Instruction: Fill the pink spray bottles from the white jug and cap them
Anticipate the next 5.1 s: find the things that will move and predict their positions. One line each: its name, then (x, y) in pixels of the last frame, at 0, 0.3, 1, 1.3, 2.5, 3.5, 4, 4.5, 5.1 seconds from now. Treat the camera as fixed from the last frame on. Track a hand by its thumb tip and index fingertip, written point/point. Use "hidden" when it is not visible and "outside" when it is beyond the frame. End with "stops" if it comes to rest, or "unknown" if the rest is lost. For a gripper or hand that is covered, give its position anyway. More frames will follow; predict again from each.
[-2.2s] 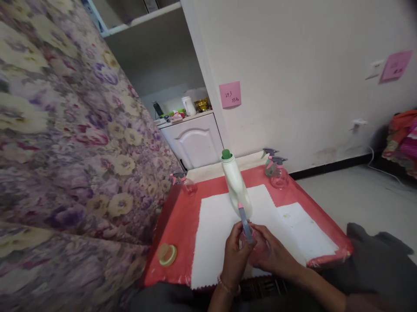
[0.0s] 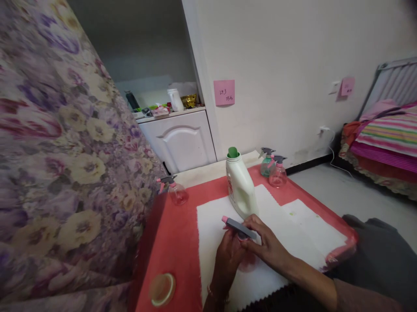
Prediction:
left hand: (247, 245)/(242, 225) (247, 246)/(241, 226) (244, 248)/(234, 232) (244, 249)/(232, 232) (242, 249)/(233, 231) stops
right hand: (241, 241)/(237, 235) (242, 242)/(246, 236) (242, 240)/(244, 237) (243, 240)/(241, 237) (241, 244)/(239, 236) (241, 244)/(243, 239) (240, 243)/(241, 238) stops

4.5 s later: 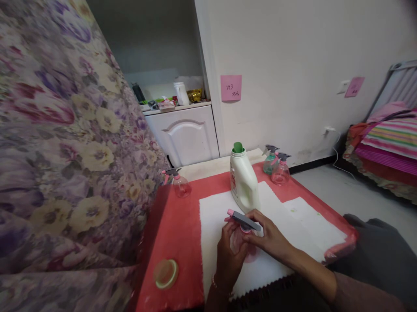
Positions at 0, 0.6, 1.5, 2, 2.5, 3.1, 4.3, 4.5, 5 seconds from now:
grey and pink trigger spray head with tube: (244, 221) (248, 217) (280, 199) (257, 207) (237, 226) (220, 222) (213, 226) (212, 229) (212, 229)
white jug with green spout: (244, 179) (244, 179) (244, 179) (244, 179) (244, 179) (244, 179) (244, 179) (244, 180) (253, 178)
left hand: (245, 240)/(237, 222) (246, 239)/(237, 222) (247, 241)/(242, 224) (227, 243)/(227, 228) (229, 244)/(225, 225) (221, 234)/(214, 222) (215, 231)/(215, 227) (226, 233)/(230, 227) (251, 259)/(239, 224)
right hand: (243, 235)/(242, 225) (246, 232)/(245, 226) (268, 221)/(270, 209) (240, 221)/(247, 210) (228, 233)/(226, 220) (241, 236)/(229, 219) (255, 197)/(256, 192) (250, 195)/(250, 192) (259, 191)/(260, 187)

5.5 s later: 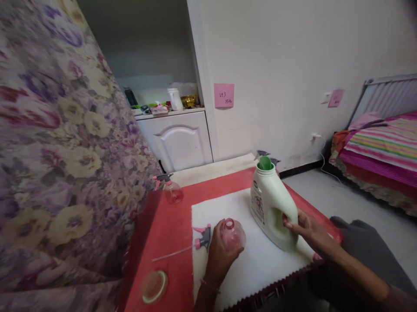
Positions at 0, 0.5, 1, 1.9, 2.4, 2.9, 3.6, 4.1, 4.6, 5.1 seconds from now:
clear pink spray bottle body: (232, 236) (233, 232) (234, 231) (235, 231) (235, 232) (235, 229) (233, 228) (233, 227) (230, 226) (230, 226)
white jug with green spout: (273, 205) (276, 204) (277, 201) (283, 201) hidden hidden (281, 199) (278, 203) (273, 202) (270, 202)
left hand: (238, 247)/(224, 221) (237, 244)/(226, 221) (235, 241)/(224, 220) (237, 246)/(224, 223) (238, 249)/(223, 224) (237, 245)/(223, 223) (236, 242)/(222, 219) (239, 234)/(224, 216) (234, 233)/(220, 216) (234, 236)/(221, 217)
right hand: (285, 222)/(285, 221) (291, 220)/(290, 227) (291, 218)/(291, 233) (282, 232)/(289, 236) unknown

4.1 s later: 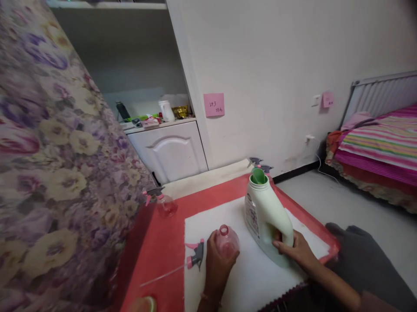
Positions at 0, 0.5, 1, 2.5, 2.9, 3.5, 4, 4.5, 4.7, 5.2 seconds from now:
white jug with green spout: (268, 218) (267, 217) (264, 215) hidden (281, 232) (278, 229) stops
left hand: (233, 251)/(217, 231) (228, 249)/(213, 231) (228, 252)/(214, 232) stops
right hand: (272, 241)/(278, 243) (281, 234)/(281, 241) (273, 214)/(286, 232) unknown

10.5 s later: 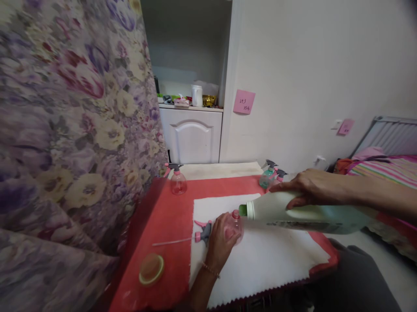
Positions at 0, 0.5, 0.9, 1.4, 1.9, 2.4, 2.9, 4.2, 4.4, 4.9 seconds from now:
white jug with green spout: (306, 213) (306, 213) (305, 213) (305, 213) (306, 212) (306, 211) (307, 212) (307, 225) (304, 221) (252, 178)
right hand: (289, 205)/(272, 193) (289, 205)/(271, 192) (288, 205)/(272, 193) (288, 205)/(270, 192) (289, 207)/(269, 191) (289, 206)/(270, 192) (289, 207)/(270, 192) (296, 213)/(280, 198) (294, 203)/(289, 195) (258, 181)/(256, 181)

